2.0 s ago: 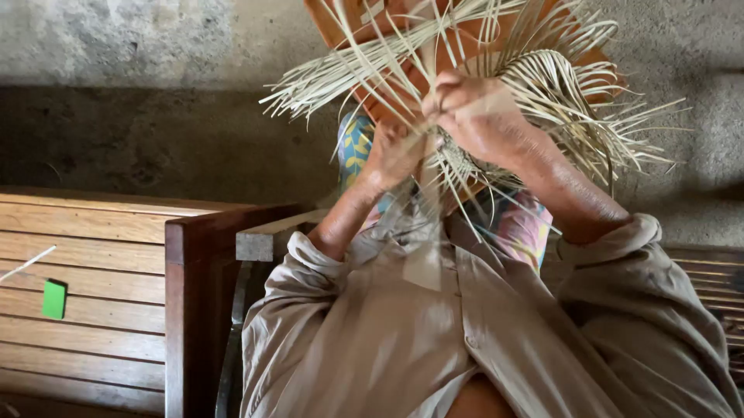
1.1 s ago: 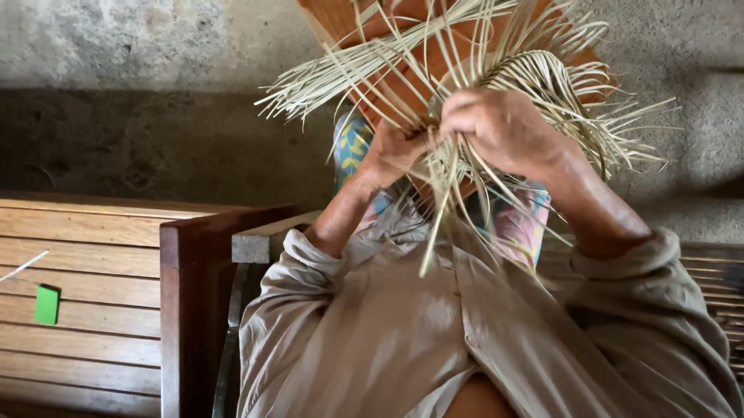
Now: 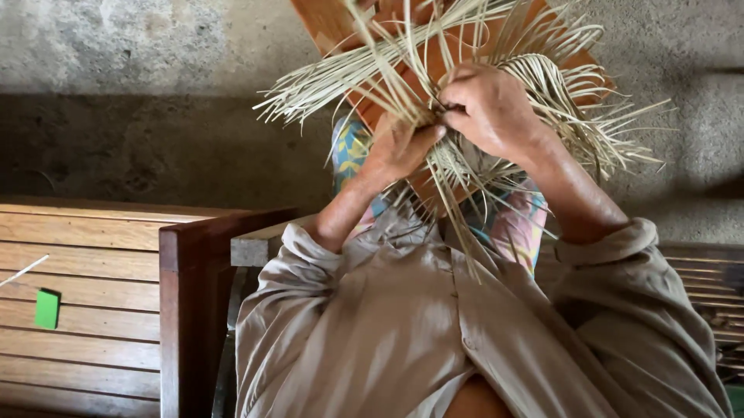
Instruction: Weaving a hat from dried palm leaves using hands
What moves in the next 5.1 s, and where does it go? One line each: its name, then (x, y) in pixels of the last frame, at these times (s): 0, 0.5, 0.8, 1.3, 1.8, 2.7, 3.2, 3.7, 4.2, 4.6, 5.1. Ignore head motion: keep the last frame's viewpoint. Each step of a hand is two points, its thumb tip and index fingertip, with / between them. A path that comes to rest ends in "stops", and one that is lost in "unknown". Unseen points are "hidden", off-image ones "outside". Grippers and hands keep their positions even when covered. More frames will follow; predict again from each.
round grey-brown weight: (477, 157) (477, 157) (477, 157) (477, 157) (477, 157) (477, 157) (477, 157) (484, 146) (487, 141) (485, 147) (498, 151)
left hand: (443, 126)/(438, 134) (442, 125)/(440, 122) (449, 130)/(445, 119) (446, 124)/(446, 130) (451, 122)/(454, 111) (466, 119)/(443, 128) (457, 135)/(455, 120) (459, 120)/(452, 120) (455, 121)/(444, 123) (456, 134)/(450, 137) (448, 133)/(449, 128)
right hand: (443, 112)/(447, 107) (442, 117)/(448, 118) (475, 103)/(470, 132) (446, 108)/(455, 116) (442, 81)/(450, 87) (466, 173)/(467, 179) (486, 120)/(495, 128) (447, 144)/(442, 130) (512, 111)/(521, 139) (525, 119)/(517, 135) (421, 209)/(421, 195)

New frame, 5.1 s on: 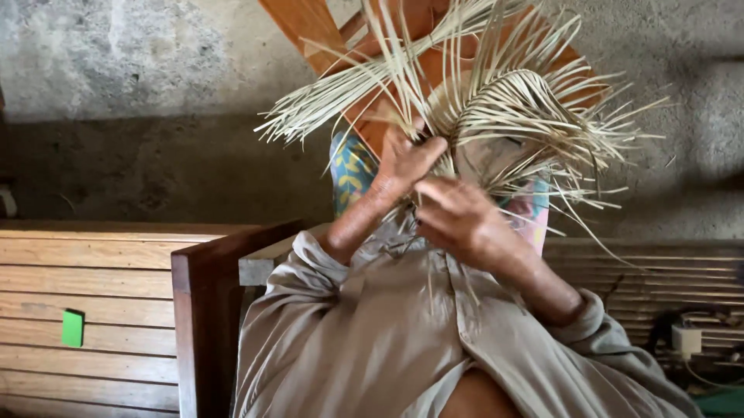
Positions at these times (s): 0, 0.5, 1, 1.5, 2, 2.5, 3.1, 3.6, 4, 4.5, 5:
partly woven palm-leaf hat: (494, 118) (486, 125) (487, 119) (485, 121) (475, 126) (465, 129) stops
left hand: (440, 142)/(441, 137) (352, 103)/(370, 109) (384, 116)/(386, 114) (358, 137)/(356, 142) (409, 173)/(413, 172) (410, 168)/(407, 174) (395, 175)/(402, 173) (399, 187)/(401, 188) (403, 167)/(406, 168) (409, 170)/(411, 169) (409, 177)/(400, 177)
right hand: (414, 221)/(413, 207) (489, 164)/(495, 168) (509, 126)/(508, 145) (502, 141)/(516, 152) (445, 193)/(460, 187) (423, 204)/(423, 202) (405, 170)/(412, 167) (402, 170)/(406, 166) (401, 171)/(405, 168) (399, 171)/(402, 167) (395, 154)/(401, 152)

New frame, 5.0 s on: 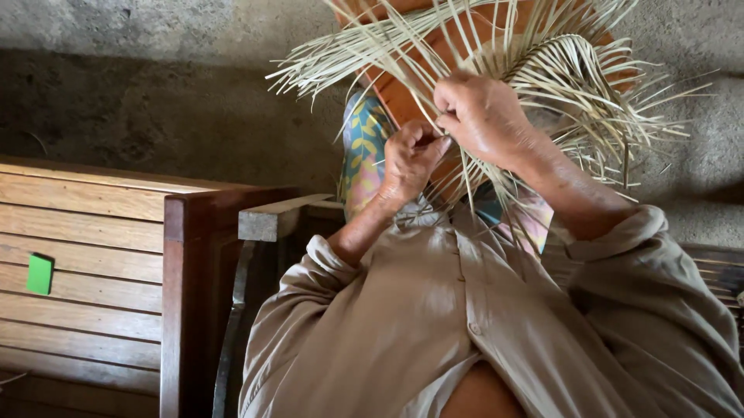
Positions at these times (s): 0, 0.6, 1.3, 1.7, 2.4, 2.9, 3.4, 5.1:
partly woven palm-leaf hat: (525, 91) (525, 89) (527, 90) (546, 90) (538, 94) (530, 98) stops
left hand: (446, 141)/(438, 140) (444, 142)/(444, 137) (436, 138)/(440, 125) (426, 172)/(427, 140) (561, 113)/(584, 98) (571, 121)/(559, 129) outside (552, 200)/(575, 168)
right hand: (437, 114)/(446, 112) (448, 154)/(454, 155) (462, 154)/(468, 151) (574, 84)/(574, 80) (578, 233)/(581, 185) (540, 10)/(572, 30) (570, 29)/(558, 24) (547, 197)/(553, 203)

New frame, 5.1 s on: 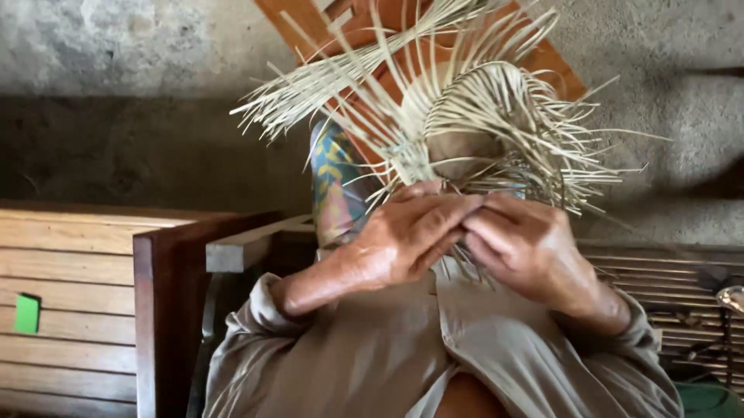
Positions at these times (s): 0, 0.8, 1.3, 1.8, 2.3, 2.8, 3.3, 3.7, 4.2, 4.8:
single dried palm strip: (474, 204) (426, 191) (408, 178) (390, 166) (387, 168) (361, 182) (402, 153) hidden hidden hidden
left hand: (462, 231)/(475, 201) (274, 154)/(275, 155) (332, 164)/(330, 159) (385, 172)/(383, 165) (360, 188)/(356, 187) (312, 217)/(296, 229) (393, 165)/(393, 160) stops
right hand: (468, 225)/(475, 229) (657, 158)/(666, 159) (591, 117)/(576, 109) (399, 168)/(401, 167) (419, 151)/(416, 148) (407, 151)/(408, 145) (415, 149)/(418, 148) (508, 41)/(510, 57) (433, 152)/(447, 153) (397, 147)/(379, 133)

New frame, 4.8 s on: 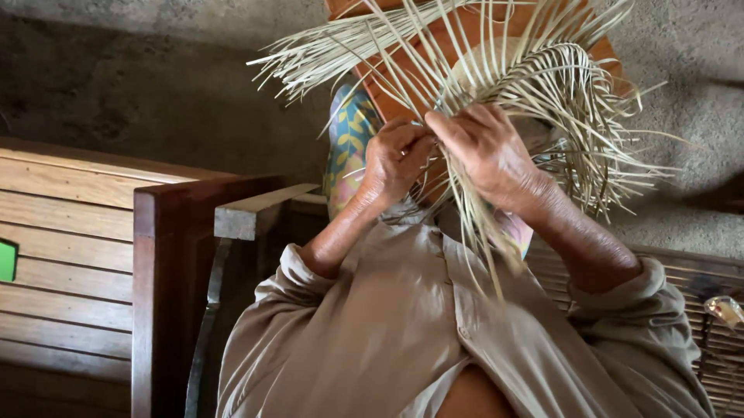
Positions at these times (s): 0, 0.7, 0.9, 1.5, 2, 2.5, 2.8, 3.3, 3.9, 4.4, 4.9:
small turquoise clip: (418, 124) hidden hidden hidden hidden hidden hidden (436, 131) stops
left hand: (433, 139)/(432, 139) (431, 137)/(423, 133) (433, 141)/(417, 161) (440, 142)/(444, 124) (452, 140)/(437, 150) (447, 138)/(445, 145) (450, 135)/(447, 146) (450, 128)/(450, 132) (457, 118)/(449, 140) (465, 127)/(459, 123) (468, 119)/(462, 123)
right hand: (444, 126)/(429, 108) (432, 135)/(460, 136) (426, 134)/(463, 138) (434, 121)/(447, 132) (443, 115)/(446, 123) (445, 107)/(459, 122) (448, 132)/(457, 137) (452, 127)/(458, 124) (460, 113)/(458, 110) (459, 102)/(465, 109) (468, 105)/(467, 110)

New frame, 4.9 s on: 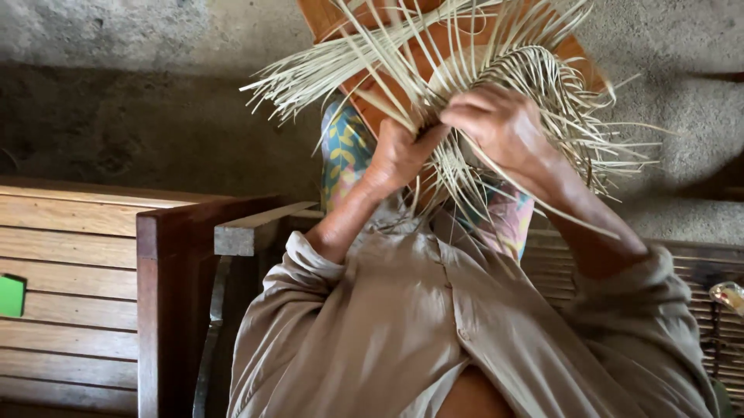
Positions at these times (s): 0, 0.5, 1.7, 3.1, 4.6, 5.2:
partly woven palm-leaf hat: (500, 102) (502, 105) (502, 109) (489, 110) (492, 114) (477, 116)
left hand: (446, 124)/(441, 128) (446, 116)/(453, 118) (452, 121)/(451, 113) (411, 168)/(403, 163) (409, 160)/(406, 159) (329, 200)/(316, 211)
right hand: (446, 111)/(445, 116) (452, 136)/(469, 118) (559, 312)/(553, 301) (435, 173)/(434, 168) (453, 134)/(456, 136) (432, 132)/(433, 131)

